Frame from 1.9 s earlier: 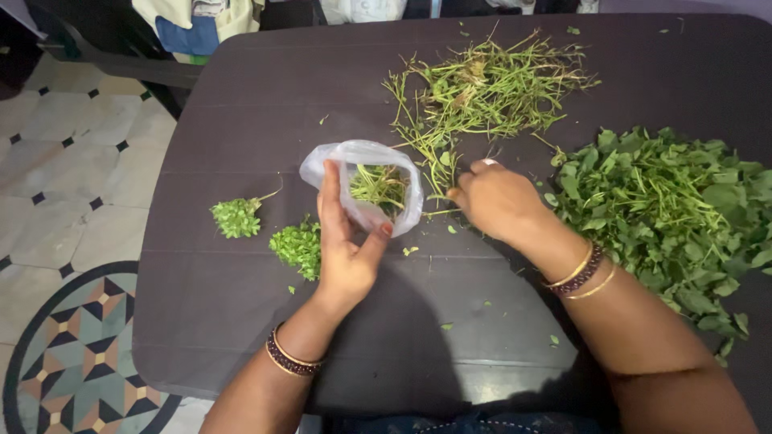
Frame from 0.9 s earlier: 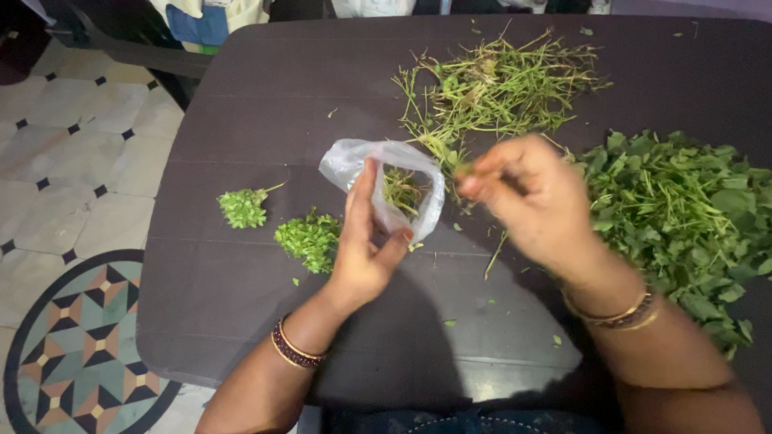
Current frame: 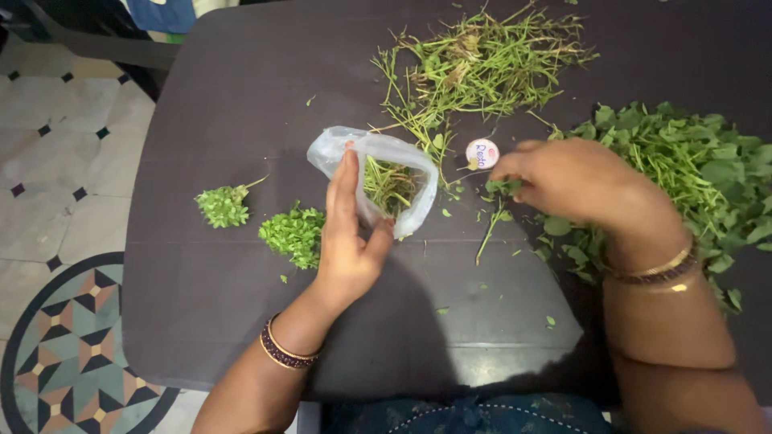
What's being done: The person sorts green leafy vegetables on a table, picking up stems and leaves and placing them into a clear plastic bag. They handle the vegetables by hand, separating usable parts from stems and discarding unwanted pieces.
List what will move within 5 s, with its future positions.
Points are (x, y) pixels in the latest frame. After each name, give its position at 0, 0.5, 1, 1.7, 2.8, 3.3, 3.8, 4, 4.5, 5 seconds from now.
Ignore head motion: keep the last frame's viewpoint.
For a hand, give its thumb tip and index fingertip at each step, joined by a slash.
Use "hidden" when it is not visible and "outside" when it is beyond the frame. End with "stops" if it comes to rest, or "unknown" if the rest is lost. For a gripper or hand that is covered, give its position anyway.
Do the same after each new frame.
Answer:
clear plastic bag: (379, 178) (379, 180) (381, 181) (378, 181) (371, 171) (391, 176) (371, 172) (343, 169) (351, 169) (361, 168)
leafy green sprig: (496, 218) (496, 218) (496, 218) (484, 150) (388, 227) hidden hidden hidden hidden hidden
small bunch of green stems: hidden hidden hidden hidden hidden hidden hidden hidden (453, 128) (453, 172)
left hand: (382, 222)/(347, 152) (381, 216)/(341, 148) (381, 219)/(344, 149) (384, 222)/(346, 154) (398, 241)/(386, 171) (417, 261)/(427, 201) (367, 221)/(331, 155) (348, 202)/(279, 146) (358, 203)/(289, 147) (363, 206)/(334, 152)
right hand: (520, 195)/(496, 177) (496, 179)/(479, 181) (526, 188)/(509, 171) (510, 149)/(513, 131) (407, 226)/(401, 216) (399, 232)/(392, 208) (426, 196)/(422, 182) (479, 110)/(478, 99) (480, 125)/(454, 98) (476, 176)/(472, 165)

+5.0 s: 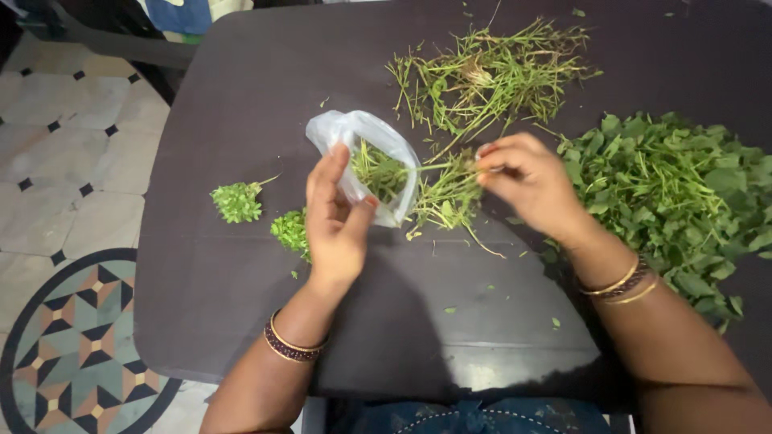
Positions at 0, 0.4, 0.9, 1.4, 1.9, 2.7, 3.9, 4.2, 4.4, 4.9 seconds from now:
small bunch of green stems: (458, 170) (490, 157) (481, 139) (389, 188) hidden hidden hidden hidden hidden hidden
thin green stem: hidden hidden hidden hidden hidden hidden (450, 177) (436, 160) (446, 148) (397, 185)
left hand: (369, 202)/(342, 148) (384, 206)/(357, 148) (387, 213)/(363, 153) (395, 227)/(370, 161) (375, 228)/(360, 154) (379, 225)/(355, 155) (359, 205)/(318, 143) (365, 211)/(332, 145) (370, 214)/(340, 148) (398, 235)/(378, 167)
right hand: (482, 174)/(478, 163) (519, 151)/(504, 140) (521, 146)/(516, 134) (398, 195)/(395, 182) (477, 142)/(462, 131) (477, 165)/(480, 170) (458, 184)/(453, 171) (462, 165)/(459, 161) (487, 128)/(480, 113) (412, 213)/(403, 196)

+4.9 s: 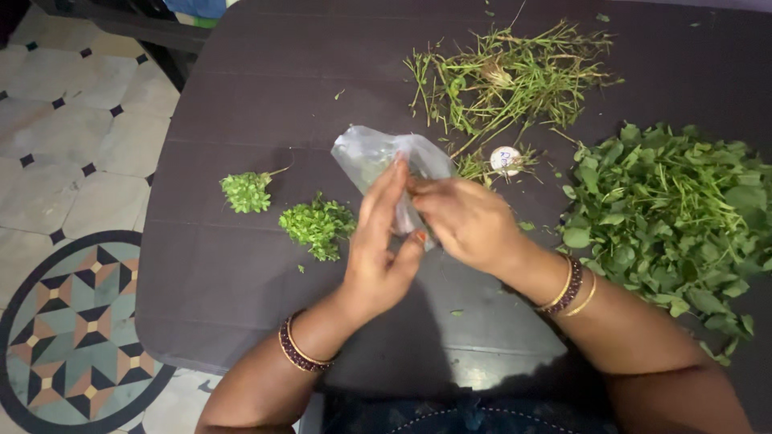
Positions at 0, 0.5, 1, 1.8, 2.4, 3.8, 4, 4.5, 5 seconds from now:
clear plastic bag: (392, 170) (398, 172) (405, 168) (389, 161) (413, 182) (391, 160) (394, 164) (394, 157) (405, 157)
green stems with small leaves: hidden hidden hidden hidden hidden (510, 141) (532, 146) (421, 189) hidden
left hand: (413, 236)/(399, 166) (393, 222)/(373, 152) (403, 213)/(384, 191) (389, 211)/(392, 206) (435, 270)/(465, 236) (393, 228)/(363, 144) (394, 230)/(364, 146) (405, 231)/(382, 151) (407, 241)/(407, 165)
right hand: (427, 214)/(419, 197) (432, 237)/(420, 201) (429, 231)/(425, 221) (416, 232)/(417, 223) (422, 208)/(416, 169) (519, 136)/(547, 106) (541, 138)/(574, 107) (435, 205)/(436, 195) (432, 215)/(420, 205)

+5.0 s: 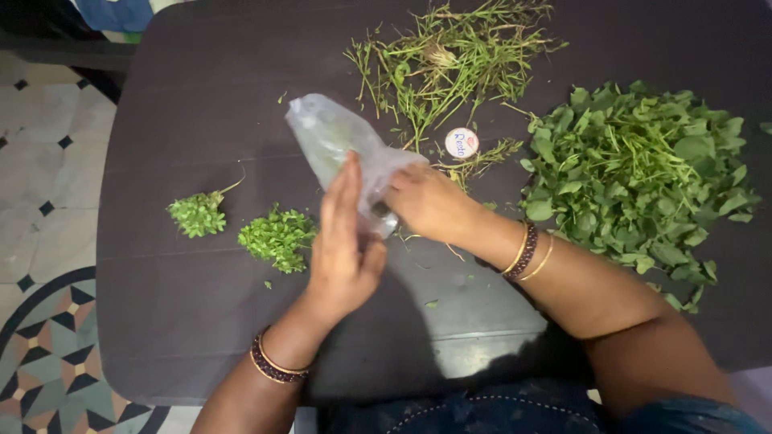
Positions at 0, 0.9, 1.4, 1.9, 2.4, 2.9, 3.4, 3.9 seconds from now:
clear plastic bag: (350, 153) (334, 157) (344, 156) (344, 161) (337, 163) (345, 164) (332, 165) (330, 171)
long green stem: hidden (410, 150) (451, 81) (503, 60) (364, 180) hidden hidden hidden
left hand: (368, 238)/(351, 162) (355, 201)/(293, 149) (365, 214)/(313, 148) (363, 220)/(313, 150) (364, 234)/(323, 160) (375, 260)/(389, 188) (348, 230)/(308, 154) (345, 231)/(298, 147)
right hand: (394, 207)/(381, 198) (430, 144)/(423, 141) (460, 80)/(461, 45) (505, 58)/outside (395, 195)/(386, 179) (384, 221)/(379, 213) (416, 171)/(397, 164) (435, 141)/(426, 126)

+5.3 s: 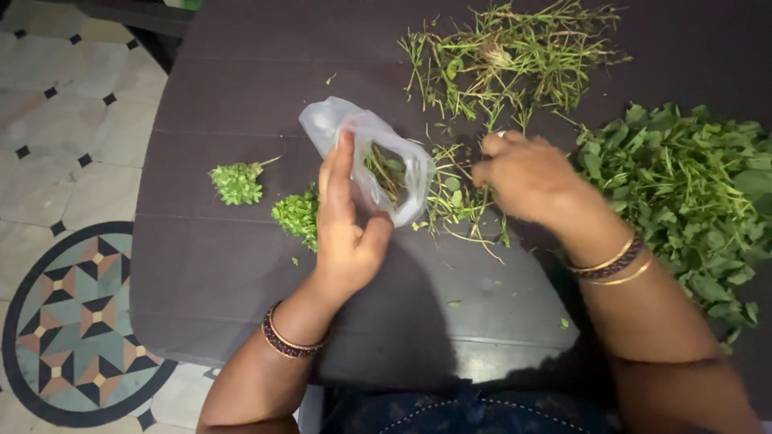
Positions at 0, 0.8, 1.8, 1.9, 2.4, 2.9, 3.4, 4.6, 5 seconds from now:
clear plastic bag: (372, 158) (373, 157) (384, 155) (389, 152) (391, 156) (389, 153) (391, 153) (399, 142) (395, 149)
leafy green stem: (480, 193) (430, 193) hidden hidden hidden hidden hidden hidden hidden
thin brownish green stem: hidden hidden hidden hidden hidden (472, 155) (516, 97) hidden hidden
left hand: (374, 217)/(344, 133) (393, 223)/(376, 146) (407, 241)/(429, 179) (402, 231)/(415, 167) (385, 207)/(350, 132) (395, 206)/(350, 129) (401, 211)/(363, 131) (405, 234)/(429, 172) (392, 216)/(390, 142)
right hand: (501, 189)/(481, 187) (472, 211)/(475, 197) (422, 211)/(410, 201) (417, 205)/(410, 189) (534, 152)/(523, 142) (489, 151)/(490, 149) (535, 99)/(534, 82) (419, 214)/(407, 197) (462, 175)/(445, 162)

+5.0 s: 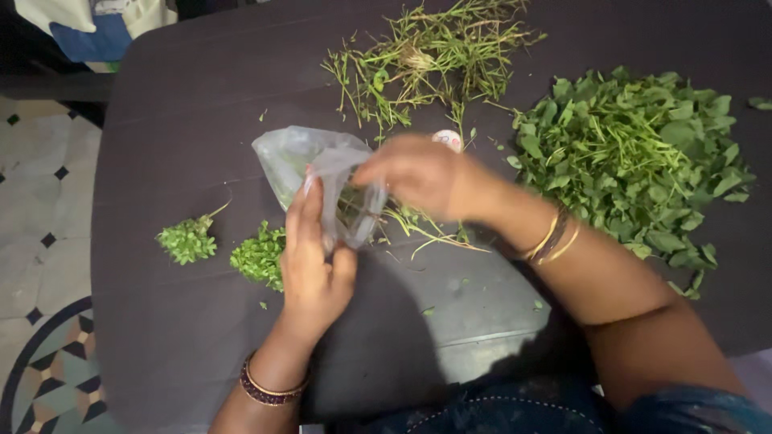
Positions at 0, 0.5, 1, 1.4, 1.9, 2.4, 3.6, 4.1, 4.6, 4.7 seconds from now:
clear plastic bag: (321, 181) (320, 181) (305, 195) (306, 184) (294, 187) (293, 188) (303, 188) (321, 177) (322, 162) (315, 163)
left hand: (337, 246)/(311, 177) (332, 244)/(300, 174) (328, 248)/(284, 178) (347, 259)/(332, 186) (297, 229)/(234, 171) (300, 227)/(230, 173) (364, 258)/(349, 196) (366, 244)/(374, 202) (368, 230)/(334, 210) (367, 227)/(340, 214)
right hand: (398, 188)/(376, 181) (453, 82)/(449, 68) (371, 200)/(372, 187) (370, 218)/(350, 203) (395, 191)/(384, 186) (402, 202)/(401, 199) (374, 240)/(366, 224) (372, 228)/(367, 218) (364, 201)/(355, 190) (361, 214)/(349, 199)

